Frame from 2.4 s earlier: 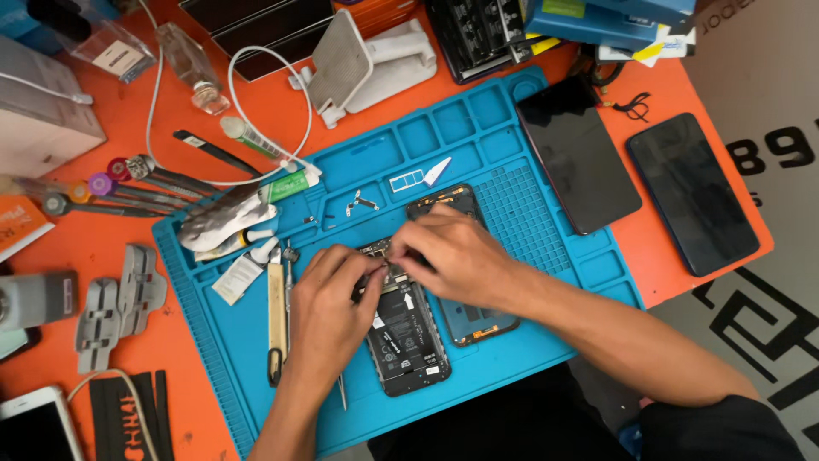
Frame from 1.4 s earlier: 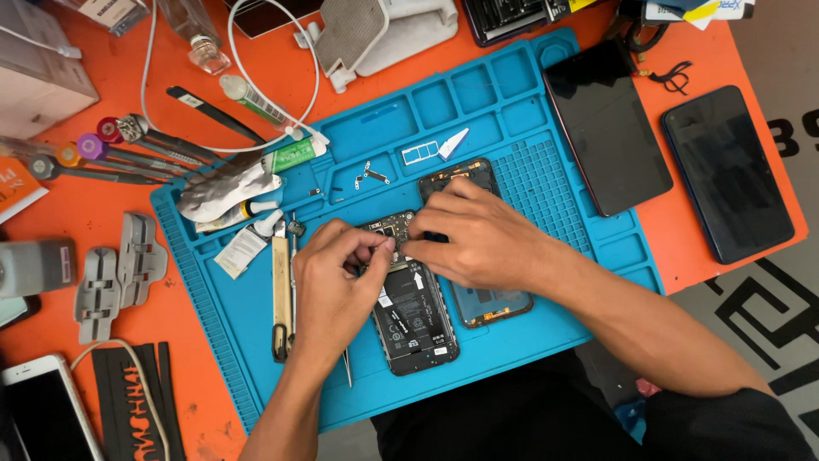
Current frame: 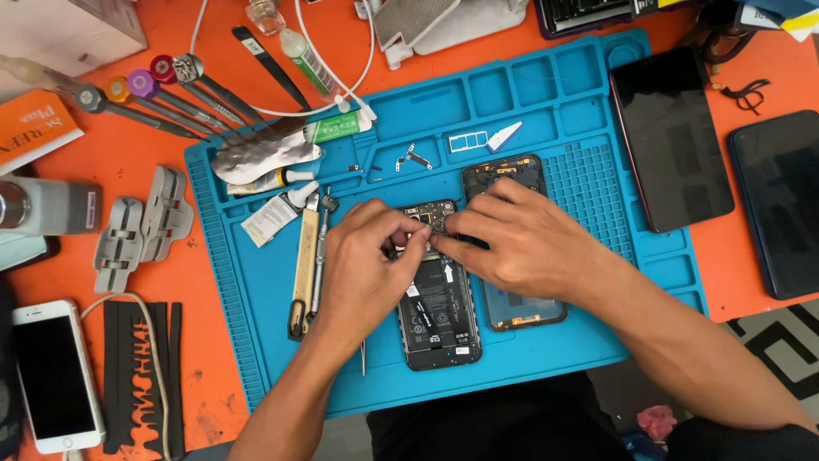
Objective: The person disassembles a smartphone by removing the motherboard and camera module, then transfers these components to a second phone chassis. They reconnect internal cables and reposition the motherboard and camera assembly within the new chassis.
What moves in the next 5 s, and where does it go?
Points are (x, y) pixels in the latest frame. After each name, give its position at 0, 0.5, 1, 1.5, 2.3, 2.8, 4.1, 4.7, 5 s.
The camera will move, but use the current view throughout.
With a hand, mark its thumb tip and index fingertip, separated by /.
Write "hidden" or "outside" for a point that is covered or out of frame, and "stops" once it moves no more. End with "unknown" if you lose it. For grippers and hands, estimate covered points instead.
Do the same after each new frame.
left hand: (422, 231)/(425, 233) (418, 237)/(419, 222) (416, 240)/(413, 225) (410, 237)/(427, 233) (407, 238)/(419, 231) (379, 307)/(377, 295) (426, 317)/(380, 269) (425, 320)/(416, 288) (424, 320)/(419, 291)
right hand: (453, 248)/(445, 247) (450, 253)/(449, 250) (456, 251)/(449, 250) (479, 216)/(471, 223) (495, 200)/(482, 201) (544, 250)/(543, 248) (556, 240)/(548, 233) (548, 235)/(545, 176) (543, 204)/(537, 178)

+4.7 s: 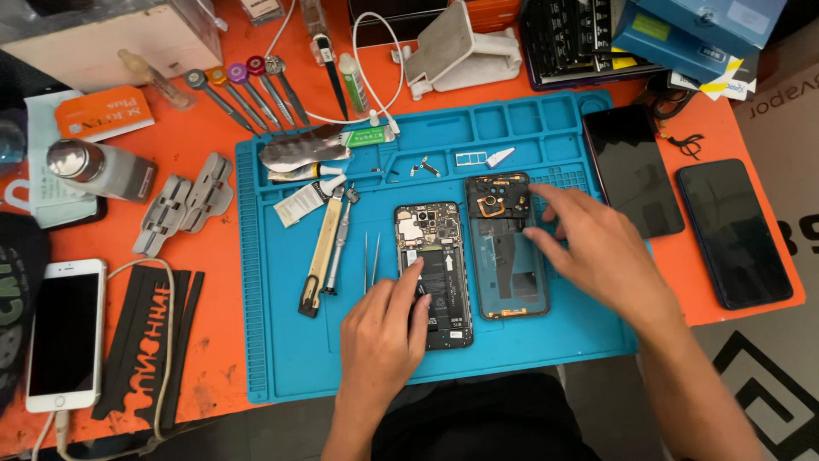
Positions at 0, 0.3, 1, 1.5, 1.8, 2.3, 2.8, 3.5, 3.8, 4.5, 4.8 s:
tiny black camera module: (521, 201) (520, 200) (506, 211) (444, 207) stops
left hand: (425, 294)/(420, 263) (425, 294)/(423, 266) (425, 296)/(423, 267) (424, 207)/(429, 194) (432, 209)/(434, 206) (437, 213)/(435, 209) (438, 213)/(434, 206) (437, 215)/(434, 205) (437, 214)/(436, 203) stops
right hand: (533, 235)/(531, 188) (529, 210)/(525, 190) (512, 217)/(511, 209) (458, 202)/(446, 204) (453, 206)/(447, 207) (455, 200)/(445, 204) (454, 202)/(446, 203) (457, 208)/(450, 201) stops

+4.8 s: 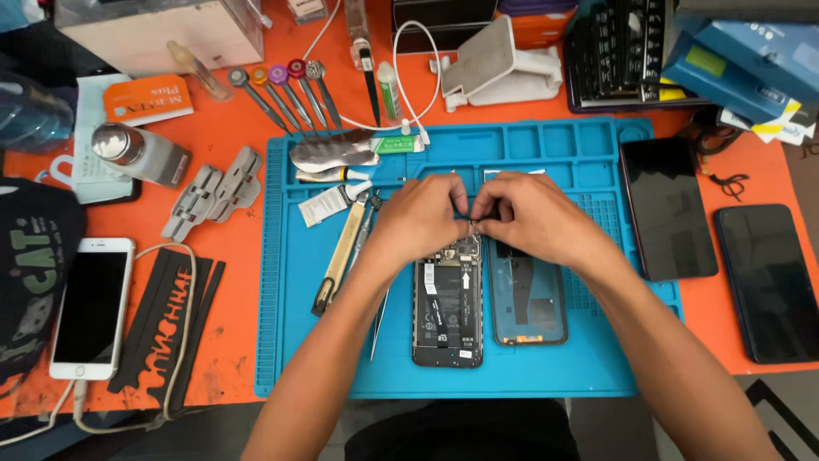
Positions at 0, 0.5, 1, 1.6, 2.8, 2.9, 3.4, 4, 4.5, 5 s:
left hand: (469, 229)/(462, 213) (464, 226)/(462, 213) (465, 228)/(463, 215) (463, 218)/(462, 209) (472, 229)/(466, 216) (472, 229)/(466, 217) (472, 228)/(462, 214) (481, 230)/(456, 209) (474, 224)/(463, 213) (446, 245)/(447, 231)
right hand: (484, 229)/(480, 219) (487, 226)/(482, 222) (481, 225)/(477, 227) (490, 220)/(481, 221) (492, 225)/(486, 228) (494, 223)/(489, 229) (509, 215)/(497, 209) (539, 242)/(527, 186) (535, 242)/(528, 196) (531, 244)/(523, 196)

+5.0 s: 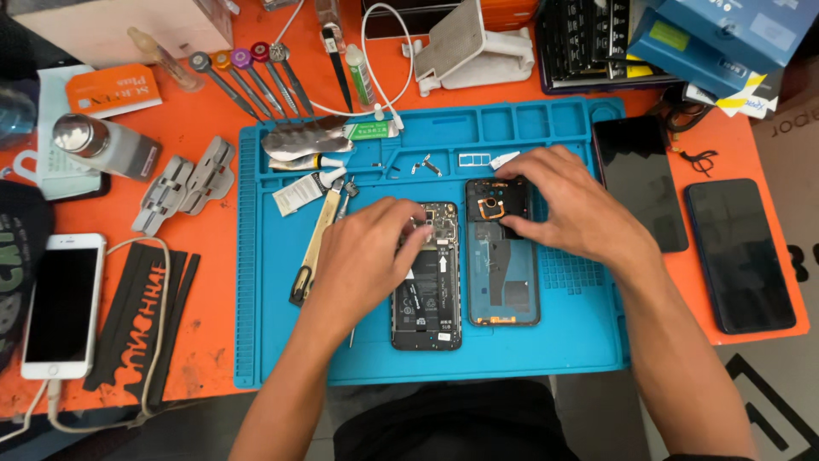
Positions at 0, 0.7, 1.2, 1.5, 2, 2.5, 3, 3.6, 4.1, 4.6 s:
left hand: (422, 229)/(423, 215) (406, 230)/(404, 224) (395, 235)/(387, 240) (379, 257)/(395, 238) (377, 258)/(399, 243) (376, 253)/(398, 242) (373, 254)/(400, 242) (386, 255)/(401, 246) (411, 271)/(403, 244) (409, 268)/(403, 243)
right hand: (508, 227)/(499, 179) (501, 215)/(500, 212) stops

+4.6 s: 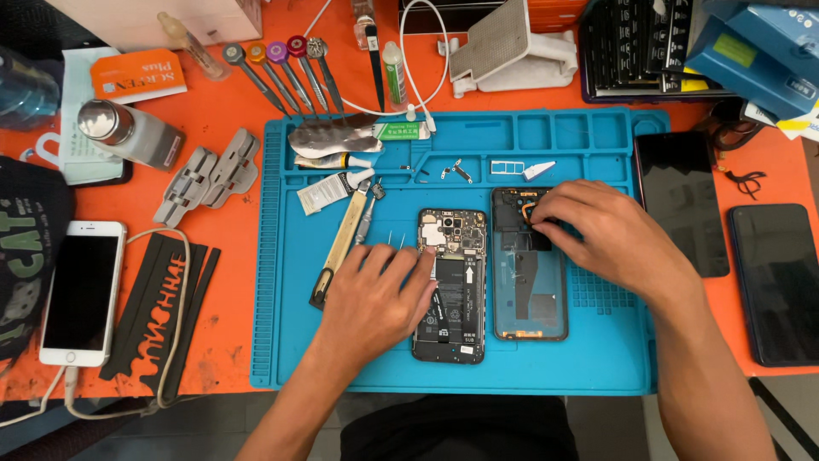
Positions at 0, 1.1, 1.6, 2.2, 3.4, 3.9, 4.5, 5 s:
left hand: (435, 277)/(431, 251) (429, 277)/(433, 251) (434, 278)/(430, 250) (432, 278)/(432, 252) (430, 282)/(436, 249) (415, 276)/(427, 249) (420, 273)/(435, 251) (425, 229)/(433, 213)

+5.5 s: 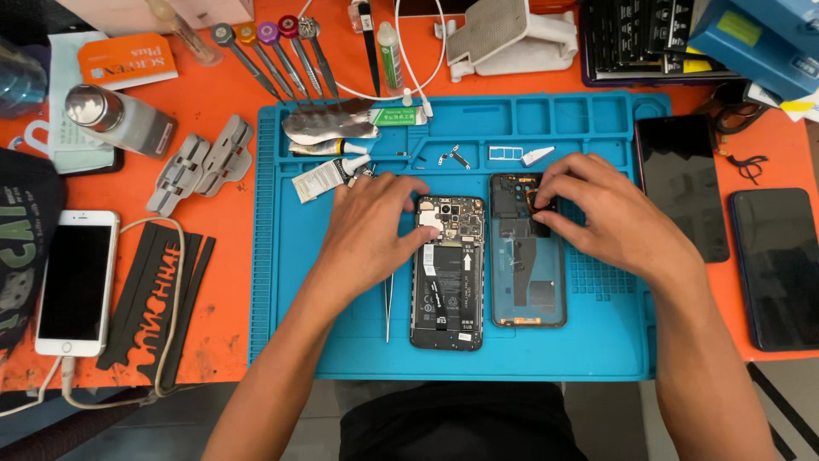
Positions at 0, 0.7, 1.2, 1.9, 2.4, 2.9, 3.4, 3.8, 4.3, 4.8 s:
fingerprint sensor with orange flex cable: (534, 201) (538, 199) (539, 198) (520, 200) (464, 234) (454, 235) (452, 223) (452, 223) (455, 240) (455, 243)
left hand: (436, 232)/(426, 194) (434, 233)/(427, 196) (435, 233)/(427, 197) (429, 207)/(430, 183) (453, 227)/(465, 217) (446, 225)/(461, 219) (439, 214)/(460, 202) (443, 226)/(460, 213) (446, 232)/(450, 230) (447, 234)/(449, 236)
right hand: (539, 220)/(541, 211) (550, 221)/(545, 202) (547, 218)/(546, 211) (528, 211)/(524, 207) (475, 249)/(467, 242) (483, 251)/(478, 249) stops

